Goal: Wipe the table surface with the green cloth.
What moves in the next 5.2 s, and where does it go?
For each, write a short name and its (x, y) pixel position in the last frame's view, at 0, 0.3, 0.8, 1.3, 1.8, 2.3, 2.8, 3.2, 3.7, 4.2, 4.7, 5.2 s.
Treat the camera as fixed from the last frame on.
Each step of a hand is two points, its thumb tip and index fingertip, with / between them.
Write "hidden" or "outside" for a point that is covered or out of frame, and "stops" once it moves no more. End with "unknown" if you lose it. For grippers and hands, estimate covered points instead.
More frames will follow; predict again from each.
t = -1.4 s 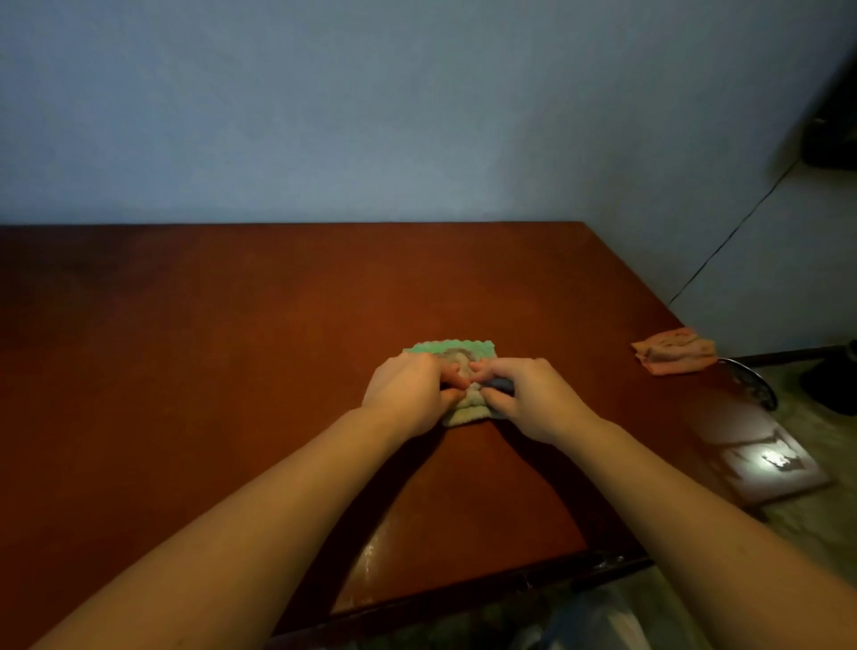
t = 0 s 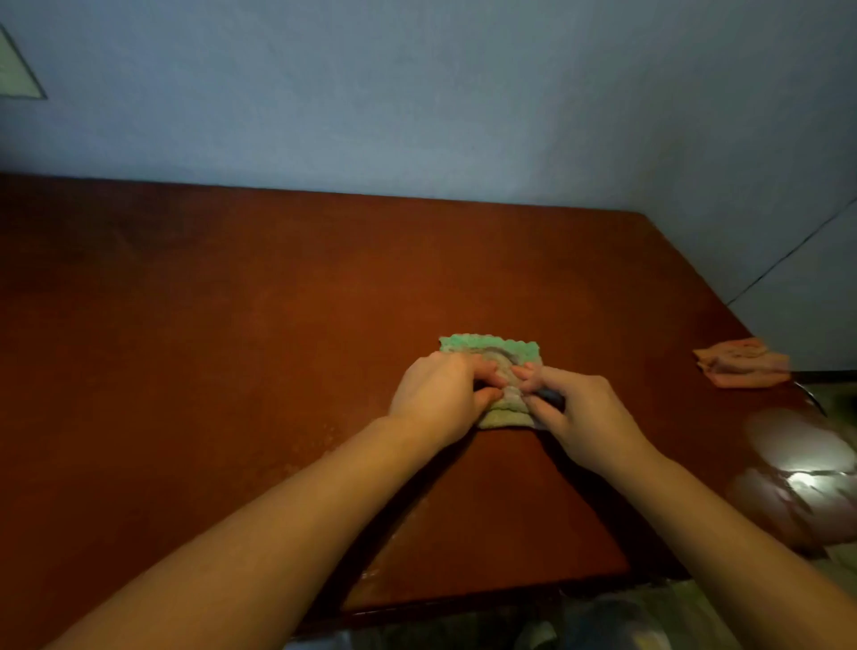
green cloth: (491, 382) (492, 363) (490, 372) (487, 374) (484, 356) (485, 341) (486, 335) (485, 329) (486, 326) (481, 336) (482, 353) (482, 341)
left hand: (503, 384)/(506, 376) (502, 369)/(503, 361) (502, 374)/(504, 368) (499, 379)/(500, 369) (495, 360)/(498, 350) (498, 342)/(502, 331) (499, 334)/(504, 324) (498, 331)/(501, 320) (493, 325)/(500, 320) (492, 339)/(497, 326) (493, 356)/(501, 339) (493, 338)/(498, 325)
right hand: (523, 401)/(518, 398) (518, 378)/(514, 377) (515, 389)/(512, 387) (513, 392)/(508, 388) (509, 370)/(506, 369) (507, 350)/(503, 350) (504, 341)/(501, 339) (503, 336)/(502, 336) (506, 332)/(501, 333) (503, 351)/(496, 350) (505, 368)/(495, 360) (505, 355)/(497, 348)

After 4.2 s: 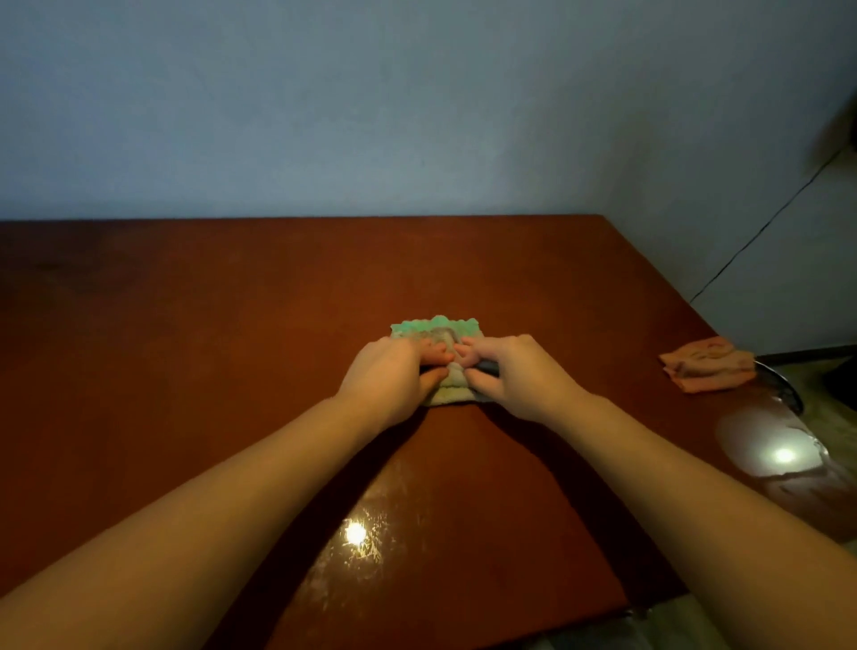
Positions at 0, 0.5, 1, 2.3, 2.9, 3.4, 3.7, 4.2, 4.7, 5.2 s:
green cloth: (439, 362) (440, 380) (441, 367) (440, 342) (440, 313) (437, 308) (435, 313) (431, 301) stops
left hand: (450, 365)/(455, 349) (451, 384)/(459, 363) (450, 364)/(456, 348) (449, 339)/(454, 328) (450, 309)/(459, 304) (448, 305)/(453, 298) (444, 314)/(450, 306) (443, 299)/(447, 292) stops
right hand: (463, 376)/(456, 375) (466, 394)/(455, 385) (466, 379)/(457, 372) (459, 350)/(454, 349) (459, 313)/(455, 317) (452, 311)/(450, 311) (453, 321)/(448, 321) (448, 307)/(445, 307) (447, 304)/(445, 305) (446, 311)/(445, 311)

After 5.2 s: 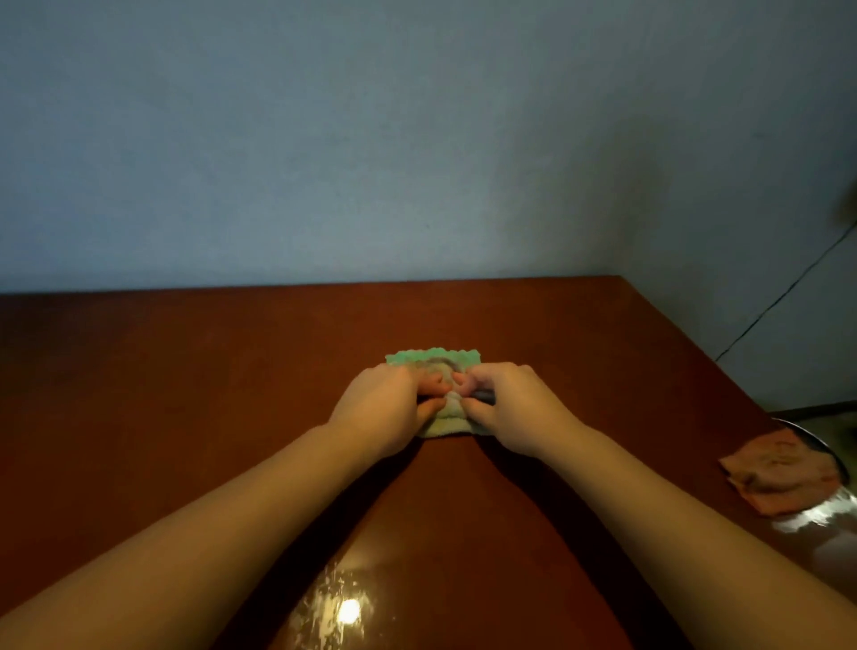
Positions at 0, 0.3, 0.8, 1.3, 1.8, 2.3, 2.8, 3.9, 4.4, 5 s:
green cloth: (438, 393) (437, 363) (438, 365) (439, 346) (432, 331) (428, 305) (430, 291) (486, 322) (497, 340) (501, 348)
left hand: (448, 394)/(454, 381) (454, 362)/(460, 355) (453, 366)/(460, 358) (442, 349)/(448, 336) (436, 331)/(440, 318) (433, 305)/(436, 297) (440, 290)/(441, 283) (494, 319)/(495, 311) (504, 338)/(506, 328) (514, 346)/(515, 336)
right hand: (457, 402)/(456, 402) (454, 365)/(453, 368) (457, 371)/(456, 372) (457, 359)/(454, 358) (449, 336)/(447, 338) (443, 310)/(438, 310) (451, 292)/(446, 292) (503, 327)/(505, 327) (514, 348)/(514, 347) (521, 353)/(518, 351)

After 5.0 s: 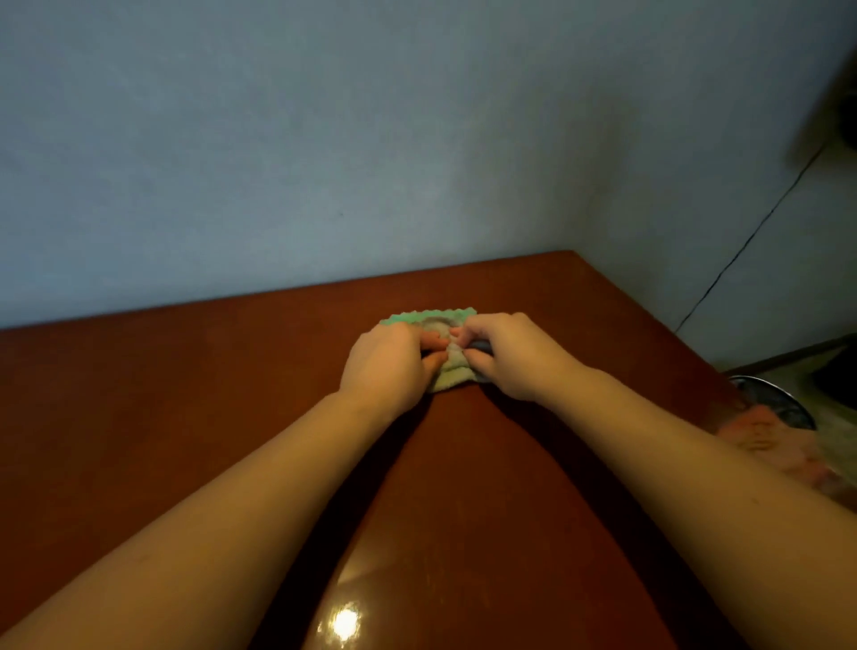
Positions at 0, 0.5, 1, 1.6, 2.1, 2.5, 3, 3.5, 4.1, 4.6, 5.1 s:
green cloth: (437, 351) (448, 375) (462, 430) (483, 515) (489, 557) (499, 603) outside outside outside outside outside
left hand: (450, 347)/(453, 334) (458, 372)/(463, 364) (469, 434)/(473, 415) (489, 522)/(493, 491) (512, 564)/(513, 536) (522, 614)/(520, 575) outside/(533, 630) outside outside outside outside
right hand: (461, 354)/(456, 352) (472, 380)/(465, 384) (491, 445)/(482, 445) (521, 537)/(511, 539) (527, 561)/(517, 566) (542, 607)/(525, 600) outside outside outside outside outside

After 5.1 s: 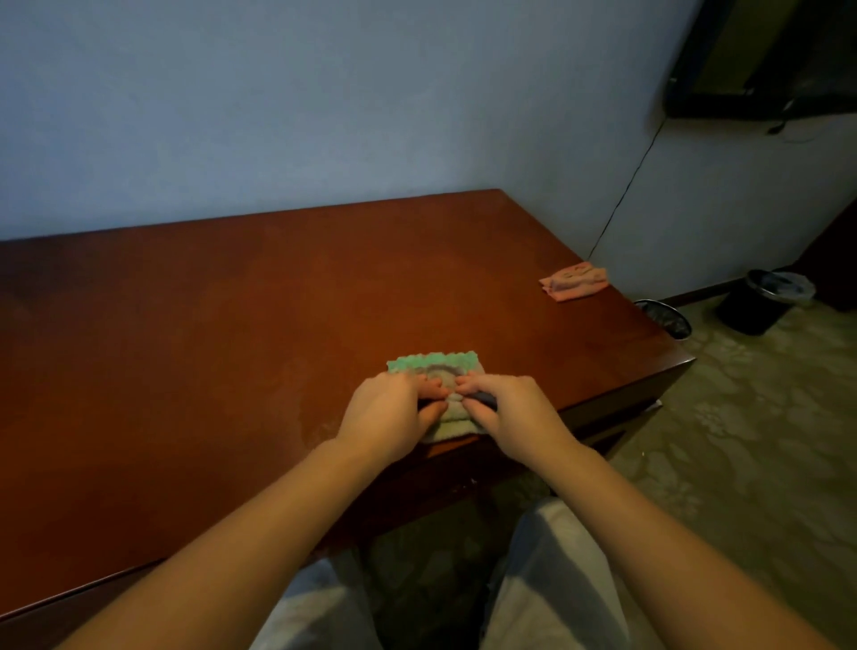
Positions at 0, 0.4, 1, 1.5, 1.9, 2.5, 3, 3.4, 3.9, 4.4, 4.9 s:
green cloth: (439, 397) (444, 407) (499, 402) (517, 386) (512, 377) (503, 375) (491, 348) (487, 340) (480, 333) (471, 330) (460, 324)
left hand: (447, 396)/(449, 382) (454, 406)/(458, 385) (517, 398)/(520, 378) (534, 387)/(534, 379) (525, 375)/(521, 373) (513, 370)/(511, 363) (505, 345)/(507, 338) (499, 334)/(501, 330) (493, 330)/(496, 325) (480, 327)/(482, 326) (469, 321)/(473, 318)
right hand: (463, 402)/(454, 385) (470, 415)/(458, 397) (529, 412)/(515, 396) (549, 396)/(535, 381) (539, 385)/(526, 372) (526, 381)/(516, 368) (519, 350)/(510, 341) (513, 340)/(504, 335) (507, 335)/(499, 329) (496, 330)/(488, 328) (484, 327)/(475, 324)

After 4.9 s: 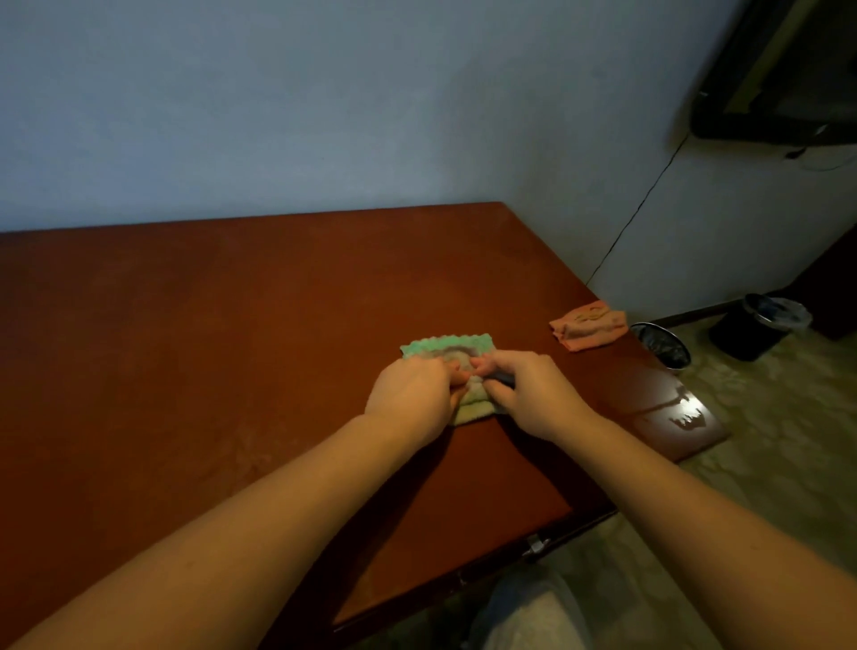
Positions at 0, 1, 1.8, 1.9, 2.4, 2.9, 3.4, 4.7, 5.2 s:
green cloth: (454, 381) (444, 369) (441, 366) (439, 349) (436, 345) (432, 329) (429, 327) (425, 296) (419, 277)
left hand: (466, 381)/(470, 373) (453, 372)/(461, 354) (446, 375)/(452, 354) (450, 356)/(455, 339) (446, 348)/(448, 339) (444, 331)/(446, 324) (440, 327)/(440, 320) (429, 299)/(430, 289) (424, 277)/(427, 270)
right hand: (483, 385)/(472, 380) (476, 378)/(461, 363) (472, 376)/(456, 358) (470, 353)/(455, 339) (465, 353)/(448, 338) (459, 332)/(443, 319) (457, 339)/(443, 327) (451, 309)/(438, 293) (443, 284)/(433, 277)

